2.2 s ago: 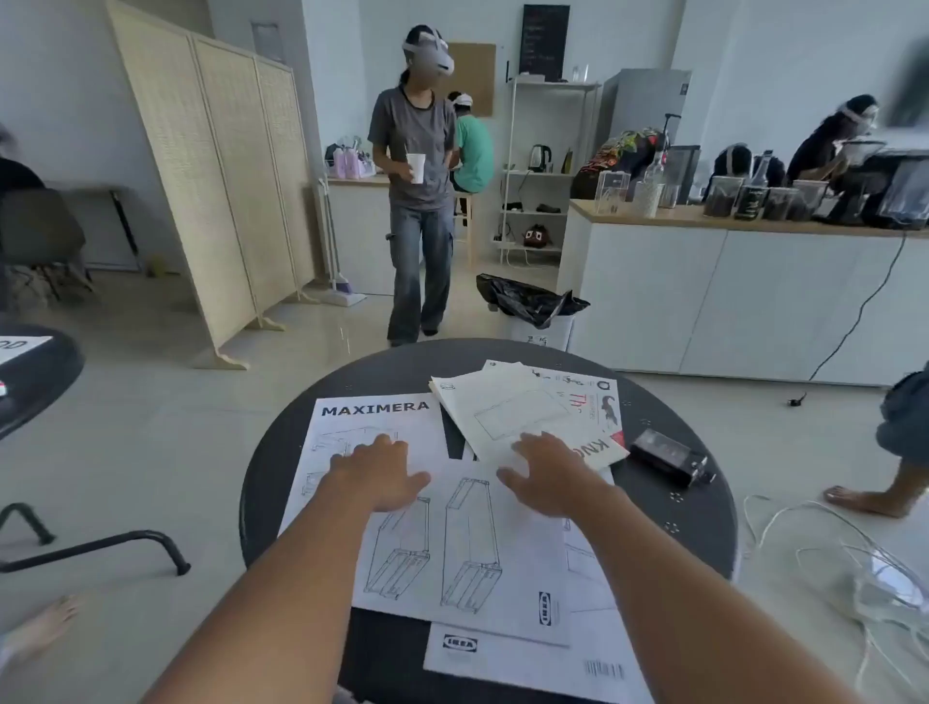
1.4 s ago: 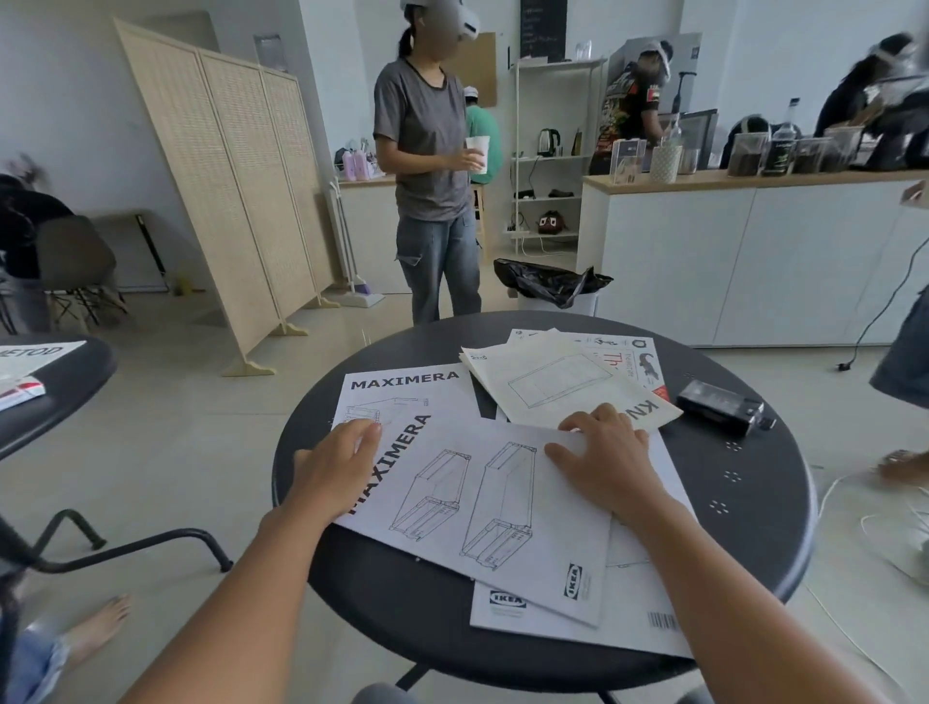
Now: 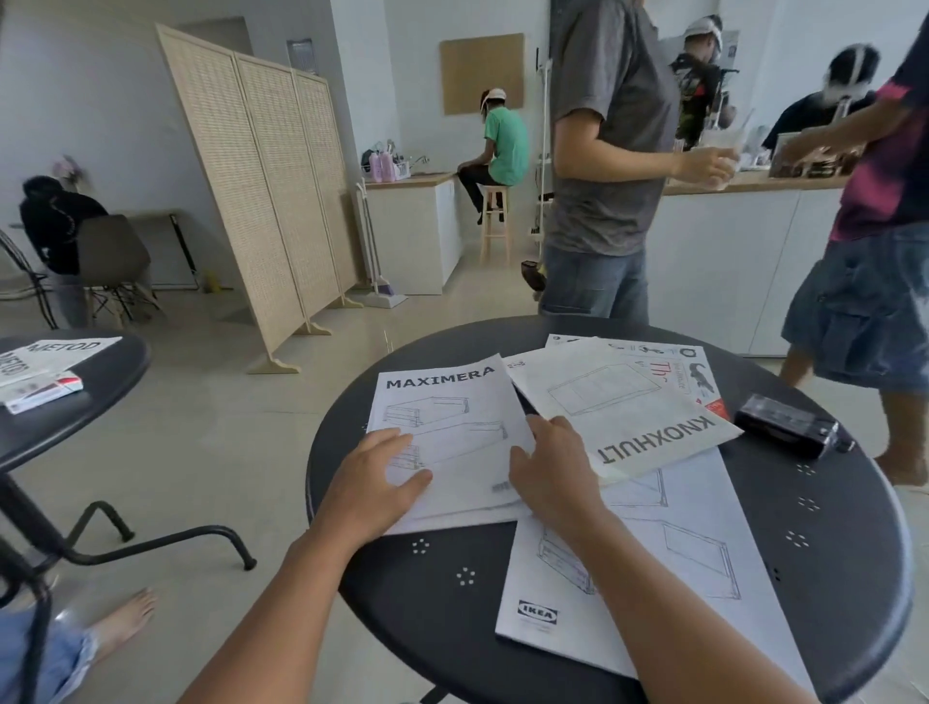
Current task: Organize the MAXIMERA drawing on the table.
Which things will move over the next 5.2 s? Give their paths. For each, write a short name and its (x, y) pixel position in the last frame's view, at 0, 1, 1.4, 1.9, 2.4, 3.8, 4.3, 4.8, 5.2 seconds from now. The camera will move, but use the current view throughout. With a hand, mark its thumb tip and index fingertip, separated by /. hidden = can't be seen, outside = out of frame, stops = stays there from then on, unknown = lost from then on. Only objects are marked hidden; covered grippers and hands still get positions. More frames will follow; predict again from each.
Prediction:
white MAXIMERA manual (shallow drawers): (450, 437) (442, 461) stops
white MAXIMERA manual (deep drawers): (646, 544) (646, 544) (646, 544) (662, 569) (648, 569) (702, 564) (707, 528) (750, 543) (742, 496)
left hand: (426, 472)/(410, 434) (412, 464)/(418, 439) (525, 493)/(518, 454) (524, 499)/(519, 462) (515, 503)/(519, 460) (591, 517)/(560, 509) (571, 470)/(605, 448) (633, 485)/(650, 462) (642, 448)/(677, 408)
right hand: (525, 443)/(521, 430) (539, 458)/(541, 436) (680, 515)/(693, 479) (690, 532)/(757, 508) (720, 519)/(723, 504) (754, 523)/(744, 510) (786, 488)/(771, 469) (784, 480)/(763, 445) (814, 482)/(792, 443)

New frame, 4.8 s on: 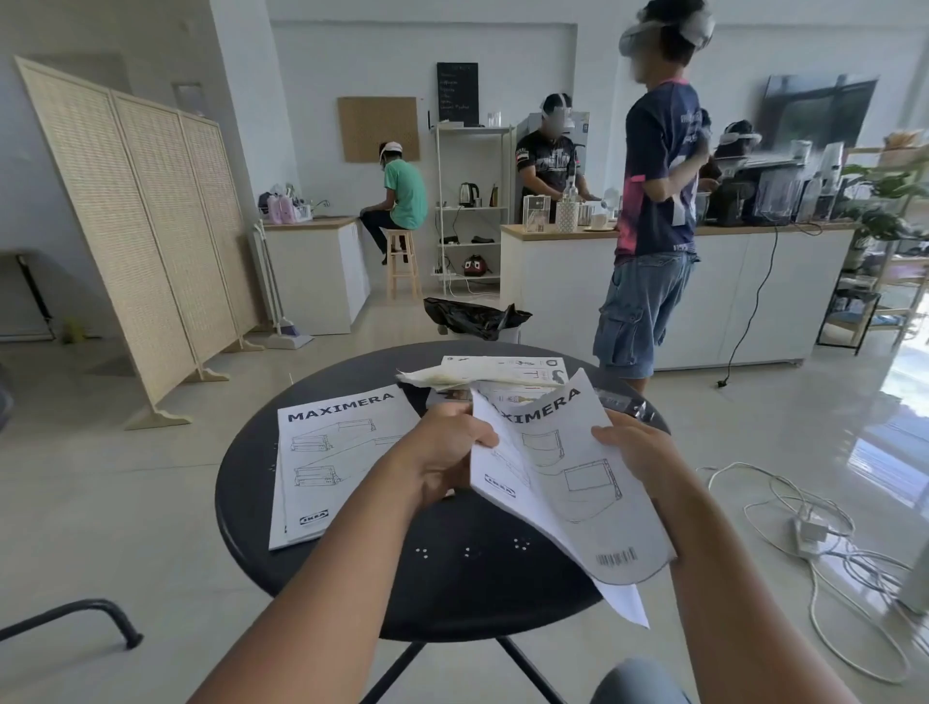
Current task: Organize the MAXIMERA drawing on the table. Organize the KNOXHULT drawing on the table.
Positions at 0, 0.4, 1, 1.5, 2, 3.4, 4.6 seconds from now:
white MAXIMERA manual (deep drawers): (563, 472) (556, 440) (485, 394) (410, 436) (361, 455) (375, 450) (375, 450)
left hand: (489, 446)/(503, 431) (491, 415)/(514, 387) (429, 414)/(440, 356) (361, 437)/(354, 406) (304, 468)/(295, 438) (372, 449)/(357, 434) (376, 450)/(357, 437)
right hand: (597, 437)/(585, 415) (616, 436)/(602, 411) (543, 429)/(531, 420) (466, 435)/(490, 385) (424, 451)/(414, 433) (491, 430)/(537, 418) (535, 424)/(541, 422)

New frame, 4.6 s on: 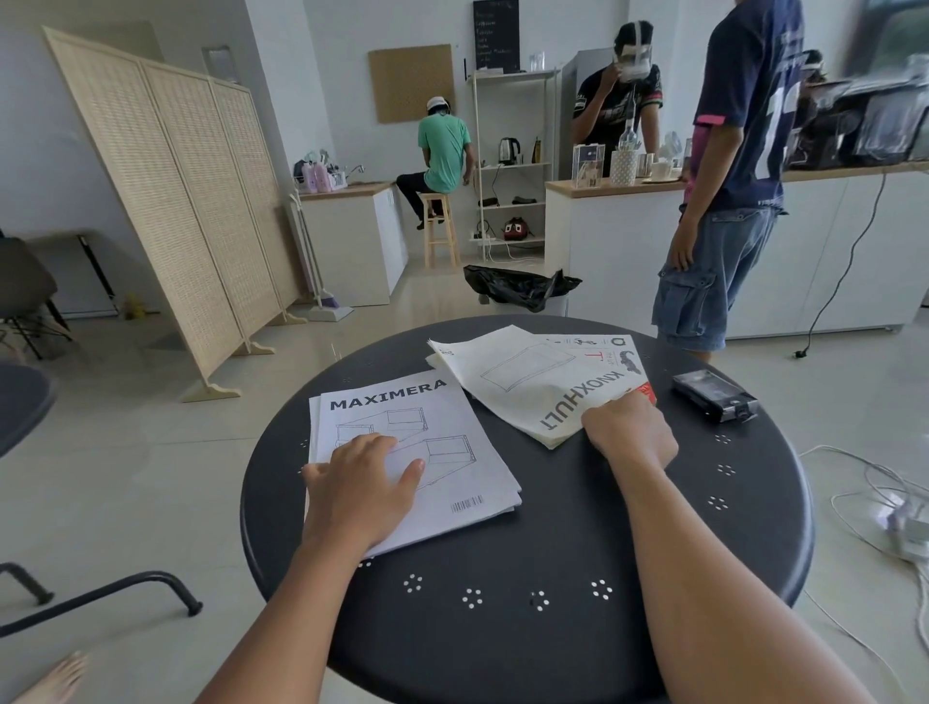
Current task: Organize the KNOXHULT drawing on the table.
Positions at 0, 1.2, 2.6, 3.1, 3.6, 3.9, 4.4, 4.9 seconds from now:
cream KNOXHULT manual: (537, 377) (523, 373) (552, 365) (561, 363) (569, 388) (552, 391) (564, 339) (466, 457)
left hand: (416, 455)/(395, 436) (416, 453)/(396, 435) (416, 455)/(396, 437) (416, 453)/(396, 437) (416, 454)/(396, 437) (416, 454)/(396, 437) (417, 455)/(398, 440) (336, 425)/(345, 445)
right hand: (607, 423)/(614, 421) (576, 397)/(582, 409) (565, 399)/(580, 379) (607, 366)/(617, 364) (658, 392)/(648, 376) (585, 400)/(631, 372) (588, 395)/(608, 358) (521, 405)/(515, 393)

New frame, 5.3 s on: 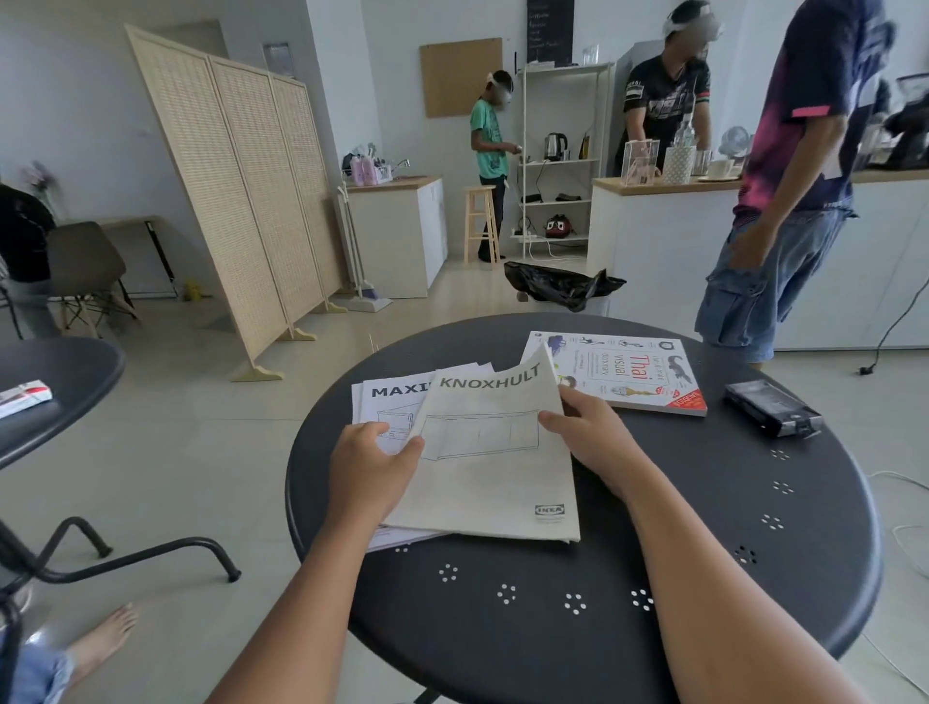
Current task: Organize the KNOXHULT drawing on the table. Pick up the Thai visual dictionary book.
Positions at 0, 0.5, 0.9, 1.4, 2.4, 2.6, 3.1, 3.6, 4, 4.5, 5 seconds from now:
cream KNOXHULT manual: (488, 450) (451, 456) stops
Thai visual dictionary book: (617, 373) (617, 373) (617, 373) (617, 373) (614, 358) (618, 360) (604, 361) (605, 362) (609, 344) (578, 313) (501, 357)
left hand: (416, 437)/(386, 426) (397, 458)/(395, 420) (394, 458)/(390, 428) (405, 462)/(396, 433) (532, 377)/(519, 360) (545, 362)/(529, 344) (549, 366)/(516, 350) (547, 354)/(518, 358) (561, 315)/(539, 326) (507, 301)/(494, 310) (436, 380)/(431, 366)
right hand: (543, 416)/(530, 399) (498, 440)/(515, 410) (504, 443)/(519, 409) (532, 412)/(545, 398) (574, 389)/(599, 397) (590, 398)/(605, 394) (601, 399)/(613, 379) (614, 404)/(622, 374) (613, 387)/(648, 360) (576, 367)/(622, 348) (523, 385)/(534, 354)

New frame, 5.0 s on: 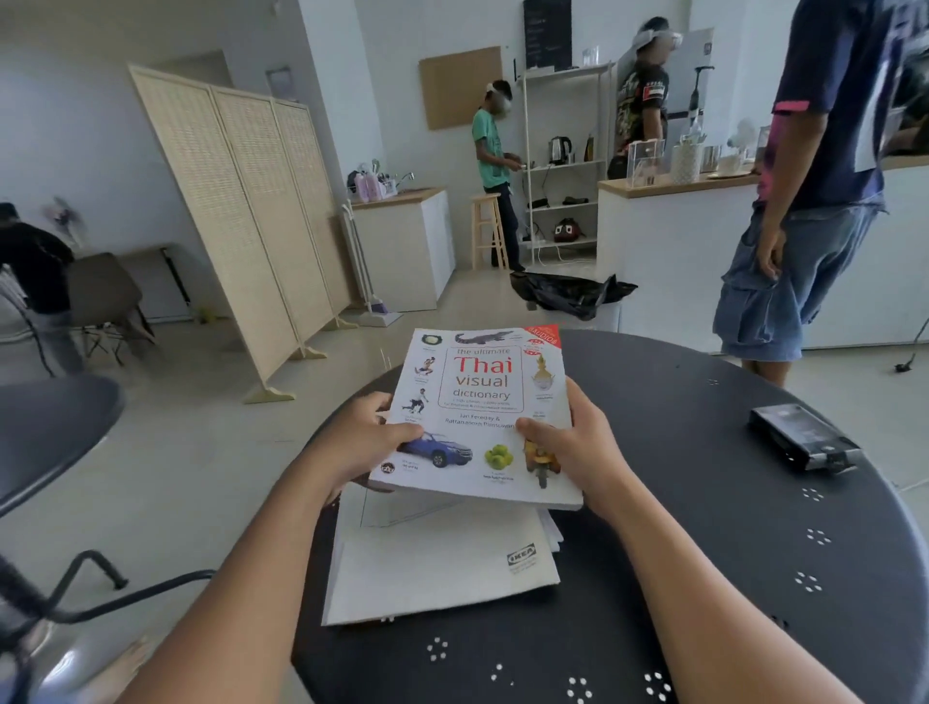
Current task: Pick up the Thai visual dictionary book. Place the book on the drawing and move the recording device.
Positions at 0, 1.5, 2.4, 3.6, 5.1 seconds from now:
cream KNOXHULT manual: (440, 544) (440, 544) (452, 282) (464, 253) (457, 328)
Thai visual dictionary book: (479, 411) (434, 505) (468, 419) (482, 392) (471, 433)
left hand: (422, 422)/(417, 407) (370, 496)/(353, 516) (419, 420)/(379, 394) (413, 426)/(409, 405) (436, 444)/(411, 420)
right hand: (517, 424)/(529, 388) (481, 485)/(502, 460) (535, 419)/(541, 387) (556, 390)/(560, 380) (521, 441)/(524, 396)

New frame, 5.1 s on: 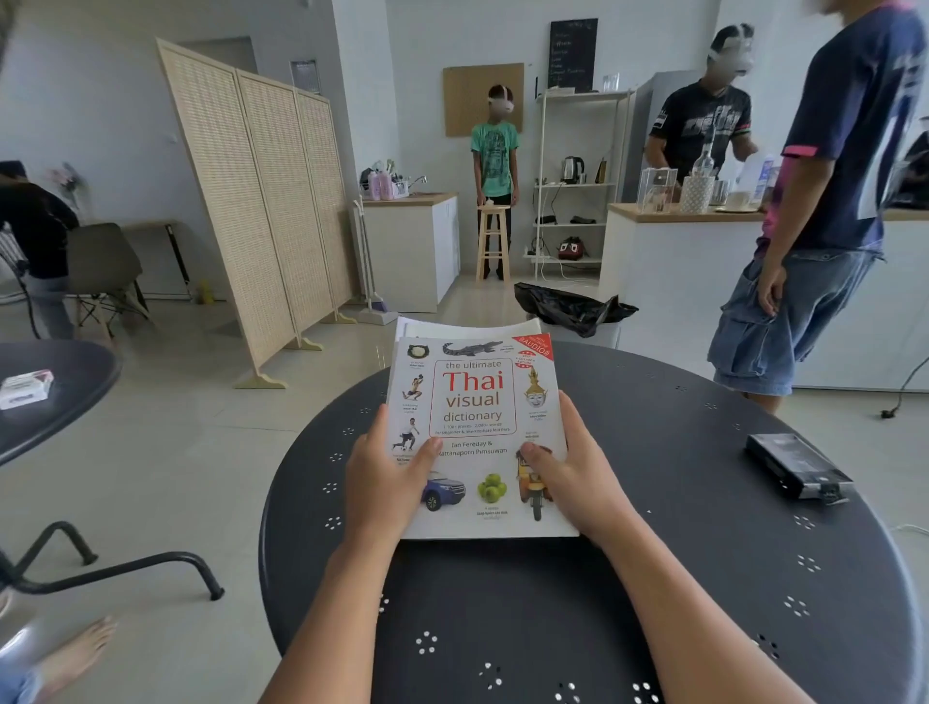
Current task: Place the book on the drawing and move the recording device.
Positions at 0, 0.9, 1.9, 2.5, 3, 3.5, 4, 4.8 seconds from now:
Thai visual dictionary book: (476, 431) (443, 463) stops
black recording device: (797, 466) (797, 466) (797, 466) (797, 466) (786, 456) (676, 444) (662, 442) (577, 440)
left hand: (441, 439)/(416, 413) (387, 468)/(367, 455) (454, 454)/(426, 413) (479, 460)/(454, 426) stops
right hand: (525, 444)/(531, 400) (514, 469)/(487, 457) (500, 456)/(504, 463) (648, 431)/(646, 424) (686, 470)/(735, 449) (633, 447)/(663, 451) (634, 457)/(669, 453) (556, 454)/(593, 434)

